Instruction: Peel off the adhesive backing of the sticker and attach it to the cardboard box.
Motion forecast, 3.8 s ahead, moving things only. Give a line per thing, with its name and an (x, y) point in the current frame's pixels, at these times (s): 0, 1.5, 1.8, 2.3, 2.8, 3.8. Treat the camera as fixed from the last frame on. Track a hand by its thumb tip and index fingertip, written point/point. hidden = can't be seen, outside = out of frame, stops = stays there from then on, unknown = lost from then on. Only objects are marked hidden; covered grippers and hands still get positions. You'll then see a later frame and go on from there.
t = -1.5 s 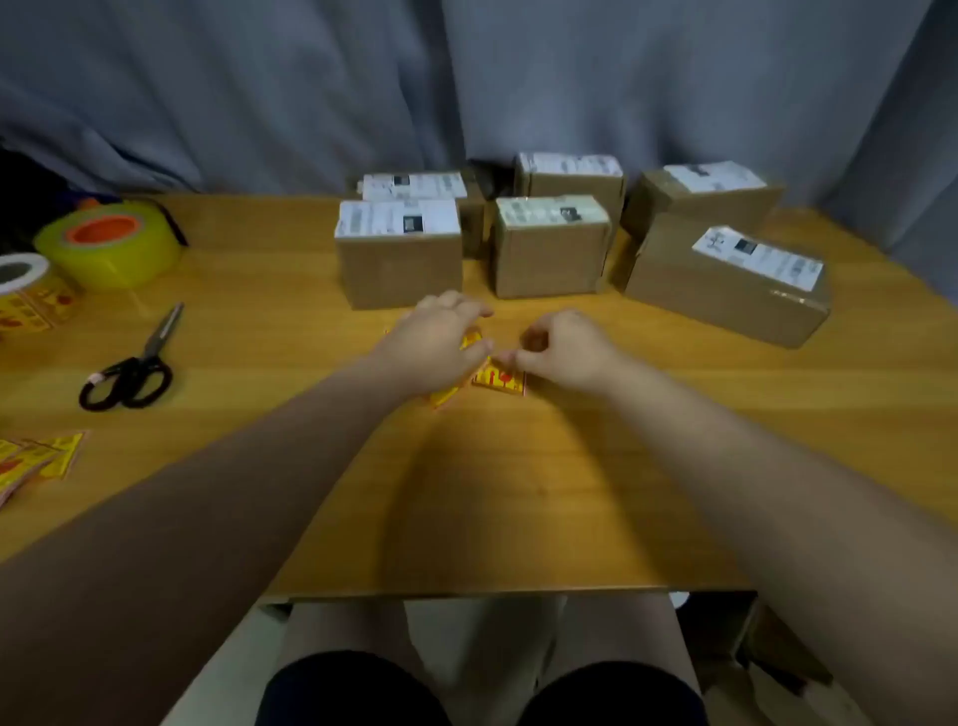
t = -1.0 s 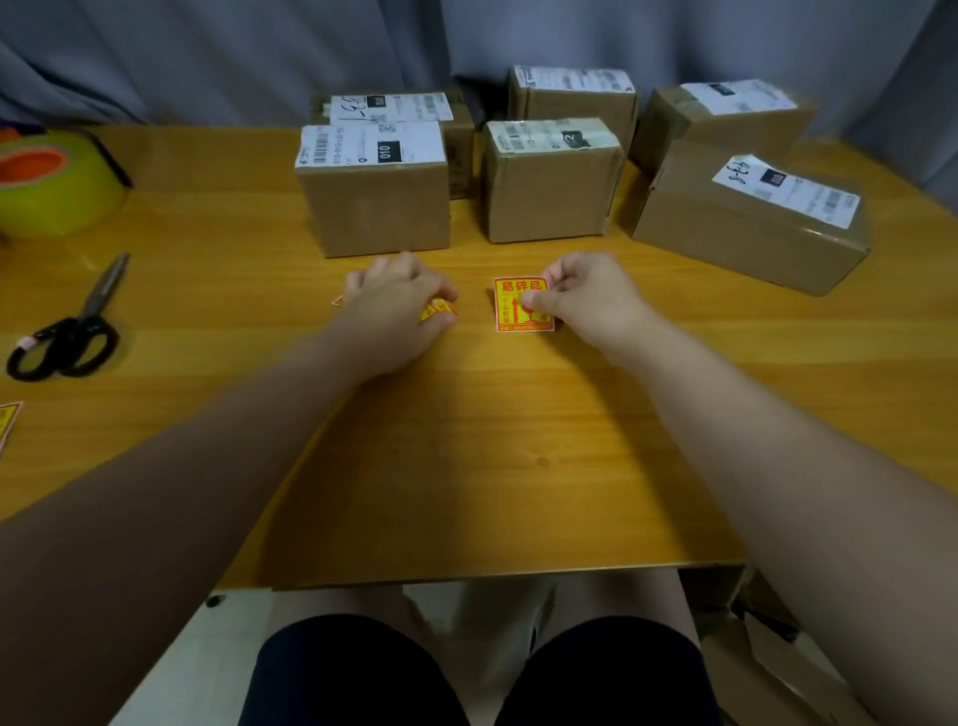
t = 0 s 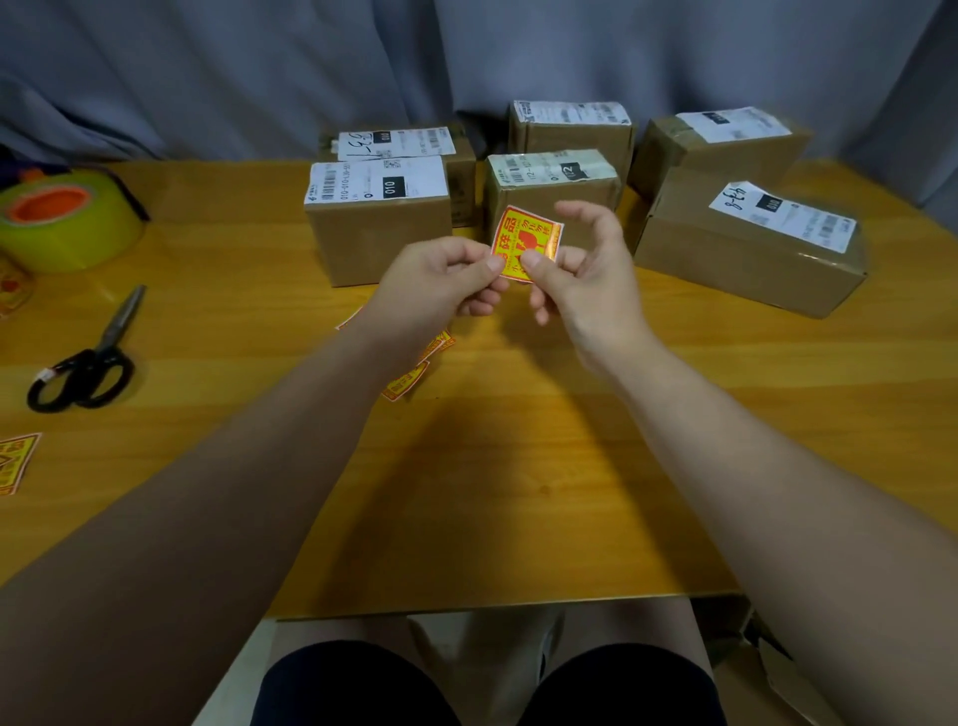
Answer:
yellow and red fragile sticker: (525, 244) (525, 226) (487, 246) (495, 270) (488, 268) (485, 278)
left hand: (498, 261)/(507, 269) (493, 265)/(501, 266) (495, 263)/(503, 264) (491, 277)/(500, 275) (488, 287)/(495, 285) (479, 279)/(483, 288)
right hand: (524, 253)/(556, 207) (515, 244)/(510, 224) (503, 256)/(502, 241) (504, 270)/(497, 260) (498, 275)/(494, 279) (508, 268)/(488, 276)

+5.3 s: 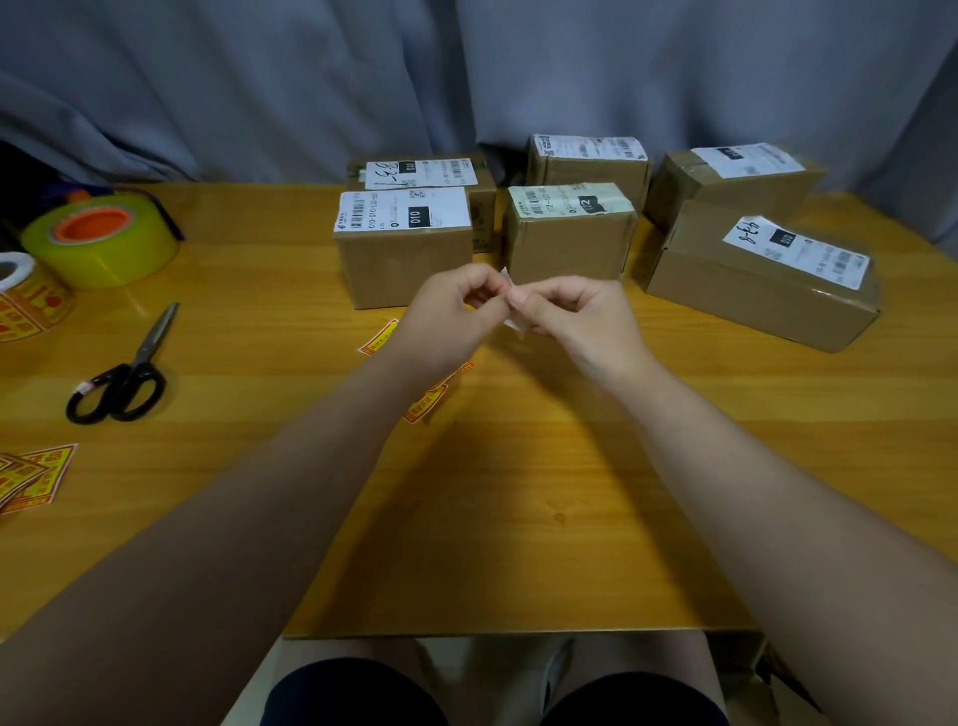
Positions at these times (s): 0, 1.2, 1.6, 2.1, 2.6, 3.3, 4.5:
yellow and red fragile sticker: (512, 304) (514, 308) (515, 313) (522, 303) (518, 307) (527, 293) (535, 299)
left hand: (513, 295)/(516, 300) (501, 285)/(505, 296) (507, 292)/(508, 304) (492, 280)/(511, 300) (512, 288)/(517, 309) (499, 286)/(511, 296) (499, 284)/(507, 301)
right hand: (513, 294)/(506, 293) (527, 283)/(503, 292) (515, 285)/(512, 301) (534, 279)/(521, 291) (523, 280)/(512, 290) (544, 265)/(532, 281) (534, 267)/(545, 281)

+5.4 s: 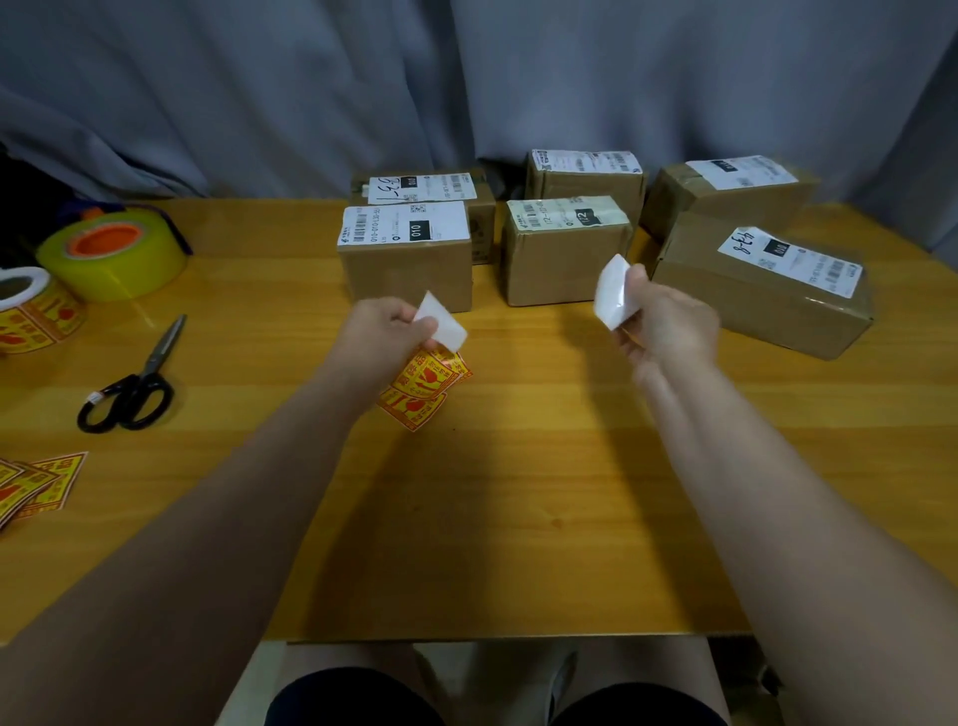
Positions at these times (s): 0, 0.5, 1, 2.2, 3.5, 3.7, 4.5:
yellow and red fragile sticker: (614, 293) (545, 296) (548, 376) (596, 255) (577, 284) stops
white sticker backing paper: (440, 322) (511, 399) (499, 440) stops
small cardboard box with greenish label: (564, 249) (564, 249) (564, 249) (564, 249) (574, 292) stops
left hand: (440, 321)/(440, 336) (510, 371)/(508, 371) (538, 312)/(539, 377) (554, 256)/(536, 192) (560, 249)/(537, 236) stops
right hand: (624, 265)/(630, 283) (550, 284)/(562, 267) (557, 370)/(615, 199) (604, 250)/(608, 264) (578, 267)/(593, 299) (576, 268)/(593, 299) (592, 255)/(643, 271)

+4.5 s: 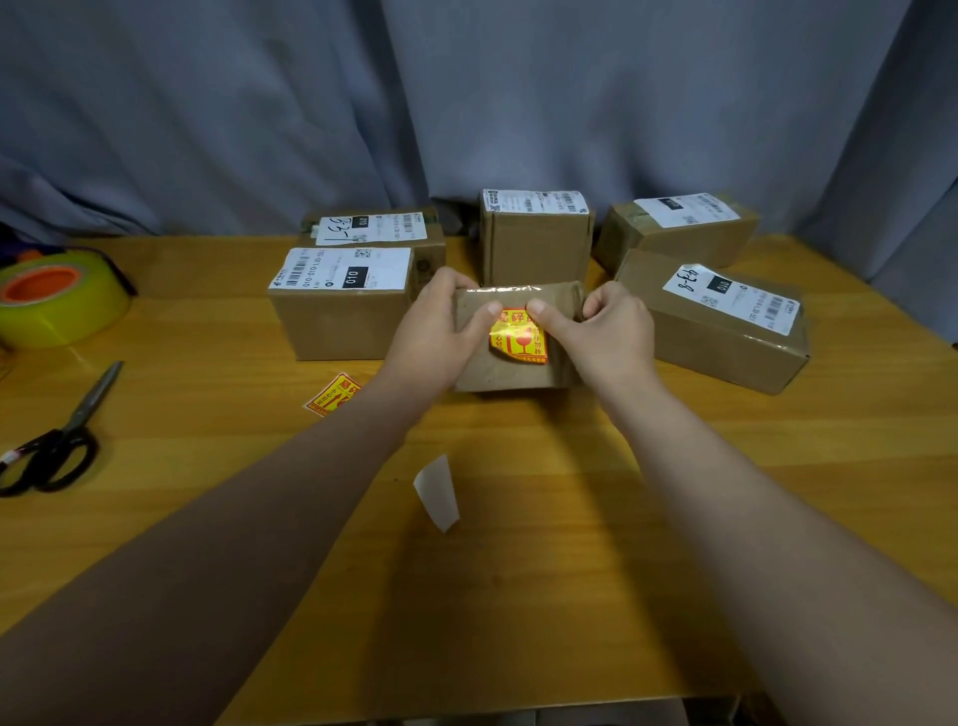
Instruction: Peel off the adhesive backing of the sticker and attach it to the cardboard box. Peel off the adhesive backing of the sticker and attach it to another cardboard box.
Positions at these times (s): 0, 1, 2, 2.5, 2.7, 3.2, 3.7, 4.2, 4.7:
yellow and red fragile sticker: (518, 335) (515, 353) (515, 366) (545, 311) (531, 313) stops
small cardboard box with greenish label: (516, 338) (514, 351) (517, 351) (542, 288) (528, 293) stops
yellow and red fragile sticker with white backing: hidden (390, 420) (390, 420) (390, 420) (390, 420) (390, 420) (389, 410) (399, 385) (486, 356)
left hand: (498, 300)/(477, 286) (503, 385)/(485, 292) (505, 330)/(489, 317) (487, 295)/(490, 245) (467, 296)/(471, 261) (430, 352)/(431, 323) (399, 442)/(368, 383) (395, 366)/(390, 360) (447, 352)/(456, 351)
right hand: (532, 300)/(582, 315) (517, 384)/(547, 299) (524, 335)/(560, 303) (544, 309)/(586, 259) (529, 309)/(563, 259) (510, 322)/(529, 260) (412, 470)/(433, 424) (425, 357)/(426, 361) (474, 343)/(470, 348)

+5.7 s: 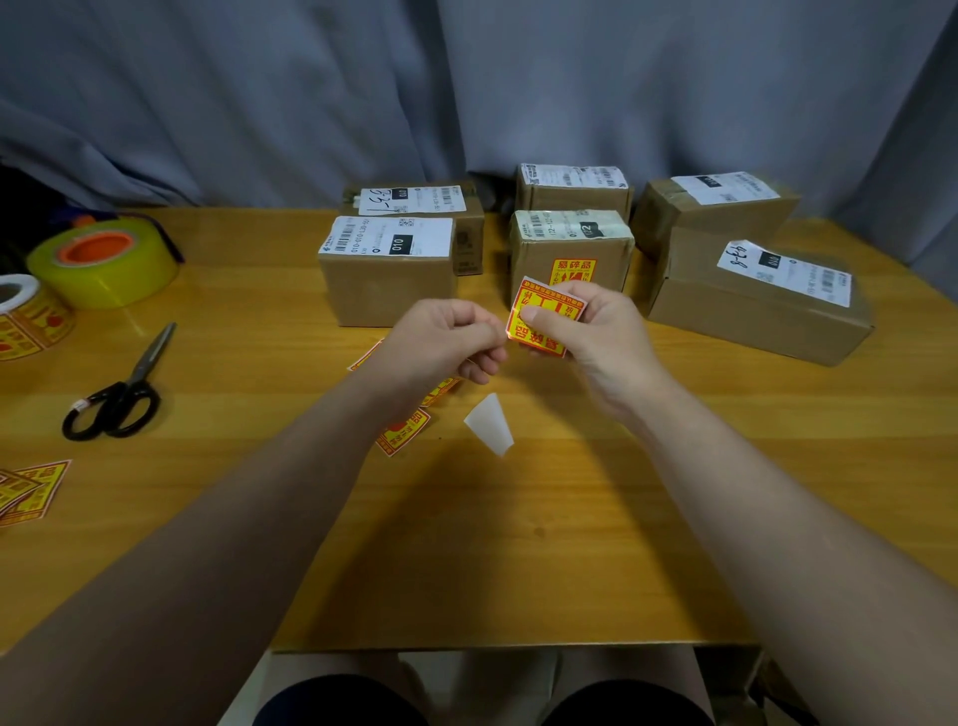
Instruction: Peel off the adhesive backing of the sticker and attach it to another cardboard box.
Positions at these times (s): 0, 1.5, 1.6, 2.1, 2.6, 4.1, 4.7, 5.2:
yellow and red fragile sticker with white backing: (545, 317) (527, 297) (514, 299) (516, 303) (513, 307) (526, 304) (494, 312) (494, 313)
left hand: (500, 334)/(509, 344) (502, 326)/(509, 330) (498, 322)/(507, 326) (505, 316)/(515, 323) (499, 317)/(511, 324) (501, 332)/(508, 340) (504, 324)/(513, 327) (502, 332)/(507, 335)
right hand: (521, 312)/(522, 299) (521, 307)/(531, 277) (514, 322)/(510, 306) (516, 318)/(509, 309) (517, 323)/(505, 312) (524, 318)/(516, 296) (510, 323)/(509, 319) (509, 323)/(506, 330)

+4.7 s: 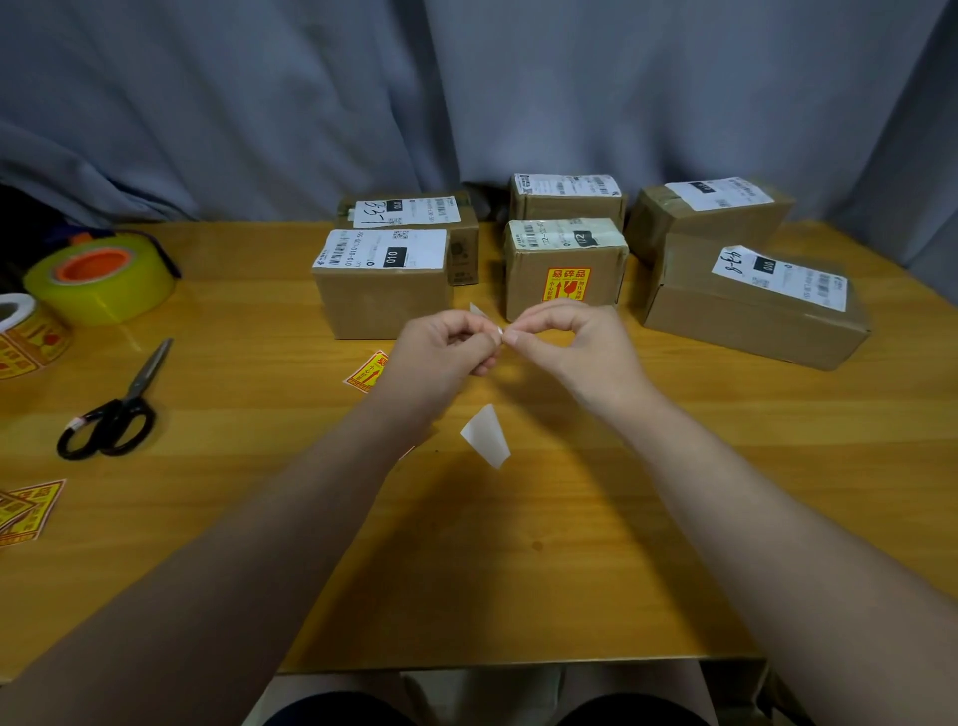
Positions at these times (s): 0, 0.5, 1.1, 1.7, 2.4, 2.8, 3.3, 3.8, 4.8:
yellow and red fragile sticker with white backing: (488, 323) (488, 325) (494, 325) (491, 330) (500, 337) (503, 339) (506, 339) (519, 338) (504, 318)
left hand: (498, 335)/(506, 338) (496, 344)/(501, 347) (506, 328)/(505, 346) (495, 337)/(498, 347) (501, 346)/(502, 353) (490, 348)/(496, 360) (494, 321)/(497, 334) (507, 318)/(508, 327) (488, 303)/(497, 314)
right hand: (504, 335)/(502, 330) (502, 334)/(500, 342) (506, 331)/(509, 339) (503, 322)/(495, 338) (506, 338)/(509, 344) (514, 333)/(513, 337) (514, 325)/(494, 318) (509, 321)/(509, 325) (508, 302)/(491, 297)

